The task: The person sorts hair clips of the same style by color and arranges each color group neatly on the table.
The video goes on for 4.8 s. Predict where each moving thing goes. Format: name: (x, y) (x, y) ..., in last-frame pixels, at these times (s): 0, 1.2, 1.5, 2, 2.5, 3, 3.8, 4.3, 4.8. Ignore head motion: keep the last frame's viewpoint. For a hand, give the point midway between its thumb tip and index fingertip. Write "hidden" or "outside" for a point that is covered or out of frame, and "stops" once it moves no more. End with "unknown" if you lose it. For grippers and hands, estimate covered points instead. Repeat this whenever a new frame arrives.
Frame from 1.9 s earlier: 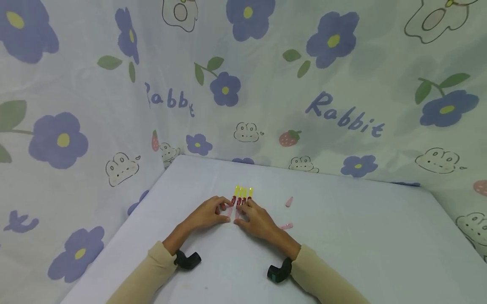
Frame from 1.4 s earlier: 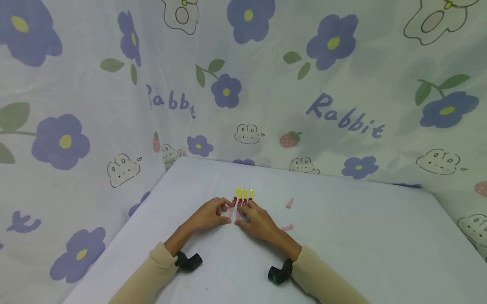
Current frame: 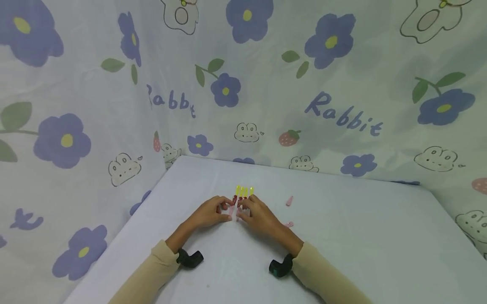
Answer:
pink hair clip: (289, 201) (289, 201) (289, 200) (288, 201) (289, 194) (279, 200) (254, 211) (247, 212) (244, 213)
right hand: (233, 212) (286, 200) (285, 205) (287, 203) (284, 195) (273, 202) (248, 215) (241, 217) (237, 218)

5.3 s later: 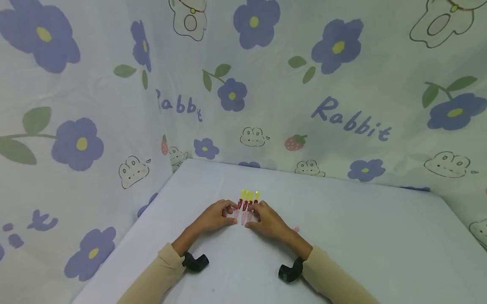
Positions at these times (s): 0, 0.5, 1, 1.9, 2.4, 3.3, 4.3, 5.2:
right hand: (242, 221) (242, 221) (239, 222) (237, 221) (242, 216) (292, 220) (292, 232) (285, 225)

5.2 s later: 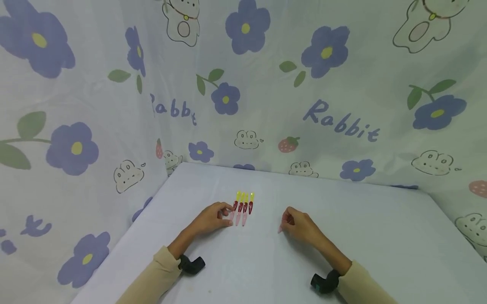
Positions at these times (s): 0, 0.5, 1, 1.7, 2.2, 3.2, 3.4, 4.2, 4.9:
pink hair clip: (282, 228) (278, 215) (274, 213) (263, 217) (255, 217) (250, 217) stops
right hand: (279, 226) (271, 216) (267, 216) (256, 221) (249, 220) (244, 221) stops

